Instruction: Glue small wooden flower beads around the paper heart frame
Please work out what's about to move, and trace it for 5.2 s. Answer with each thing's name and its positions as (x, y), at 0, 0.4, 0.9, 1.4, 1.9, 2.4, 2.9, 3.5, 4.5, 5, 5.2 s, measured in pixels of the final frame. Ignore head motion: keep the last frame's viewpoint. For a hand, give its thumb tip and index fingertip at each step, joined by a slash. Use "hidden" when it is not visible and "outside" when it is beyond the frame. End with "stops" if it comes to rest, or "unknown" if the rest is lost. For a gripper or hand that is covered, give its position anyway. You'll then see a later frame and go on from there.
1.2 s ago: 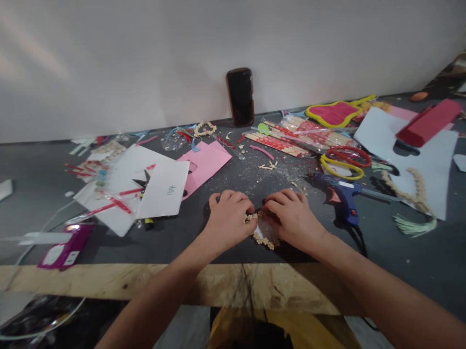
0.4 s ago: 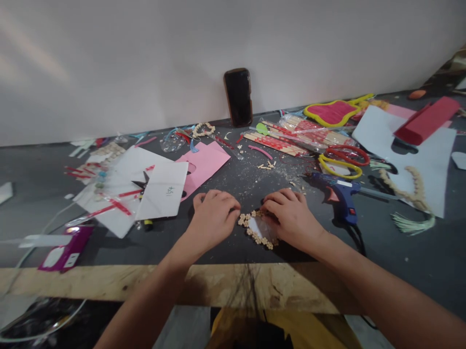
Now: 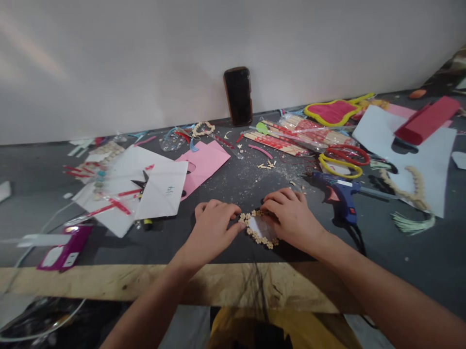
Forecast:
left hand: (241, 222)/(240, 215) (241, 221)/(246, 222) (239, 223)/(246, 224) (232, 220)/(238, 216) (235, 218)/(243, 215) (235, 215)/(241, 214) (237, 215)/(241, 218) (239, 216)/(242, 220) (243, 229)/(243, 231) (234, 214)/(255, 211) (236, 215)/(257, 211)

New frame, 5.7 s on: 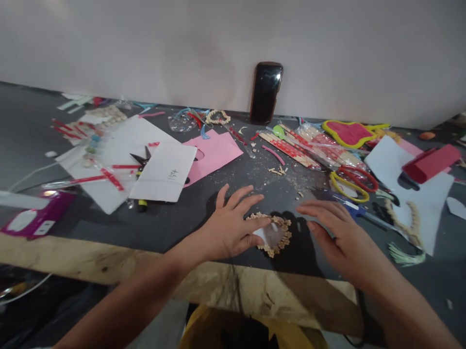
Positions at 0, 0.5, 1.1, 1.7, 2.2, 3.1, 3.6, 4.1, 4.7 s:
left hand: (262, 237)/(270, 221) (256, 221)/(259, 201) (242, 212)/(256, 202) (250, 225)/(266, 219) stops
right hand: (311, 220)/(296, 210) (292, 221)/(286, 215) (272, 217)/(267, 214) (274, 217)/(268, 215) (292, 212)/(285, 202) (280, 221)/(277, 217) (279, 221)/(276, 213) (284, 221)/(282, 217) (284, 221)/(287, 213)

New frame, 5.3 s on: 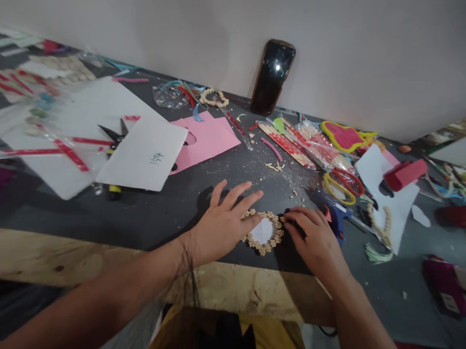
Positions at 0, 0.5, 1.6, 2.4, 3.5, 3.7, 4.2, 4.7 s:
left hand: (246, 220)/(260, 216) (248, 221)/(261, 217) (239, 217)/(261, 216) (249, 214)/(262, 216) (259, 220)/(263, 220) (258, 220)/(262, 220) (259, 220)/(262, 220) (253, 224)/(263, 221)
right hand: (287, 221)/(283, 217) (283, 221)/(279, 212) (274, 216)/(268, 210) (275, 221)/(264, 216) (281, 217)/(273, 211) (273, 219)/(268, 211) (272, 219)/(267, 209) (272, 216)/(268, 215)

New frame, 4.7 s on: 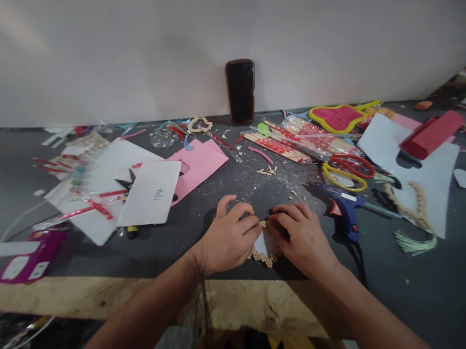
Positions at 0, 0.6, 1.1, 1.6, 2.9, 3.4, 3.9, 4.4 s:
blue hot glue gun: (344, 207) (344, 207) (344, 207) (344, 207) hidden (321, 241) stops
left hand: (252, 234)/(262, 230) (244, 225)/(258, 223) (251, 234)/(260, 227) (264, 242)/(260, 227) (261, 240)/(259, 228) stops
right hand: (272, 222)/(269, 221) (272, 225)/(262, 224) (276, 224)/(265, 221) (341, 232)/(356, 231) unknown

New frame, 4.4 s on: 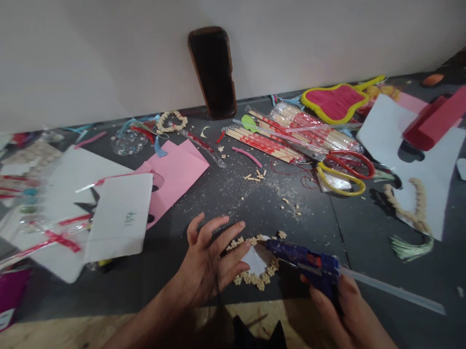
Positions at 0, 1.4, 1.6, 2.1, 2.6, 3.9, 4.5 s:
blue hot glue gun: (317, 266) (341, 213) stops
small wooden flower bead: (281, 235) (281, 235) (275, 235) (261, 237) stops
right hand: (314, 293)/(311, 269) (349, 237)/(351, 232) (276, 251)/(271, 236) (267, 239)/(261, 234) stops

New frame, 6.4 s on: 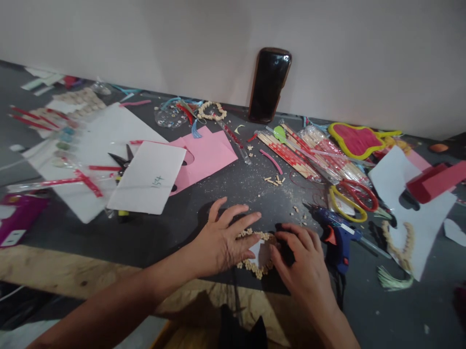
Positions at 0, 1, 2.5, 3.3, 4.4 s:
small wooden flower bead: (272, 238) hidden (271, 233) (270, 233) (284, 236)
right hand: (275, 243)/(275, 235) (272, 237)/(275, 221) (275, 235)/(273, 231) (277, 236)/(274, 232) (333, 249)/(347, 252)

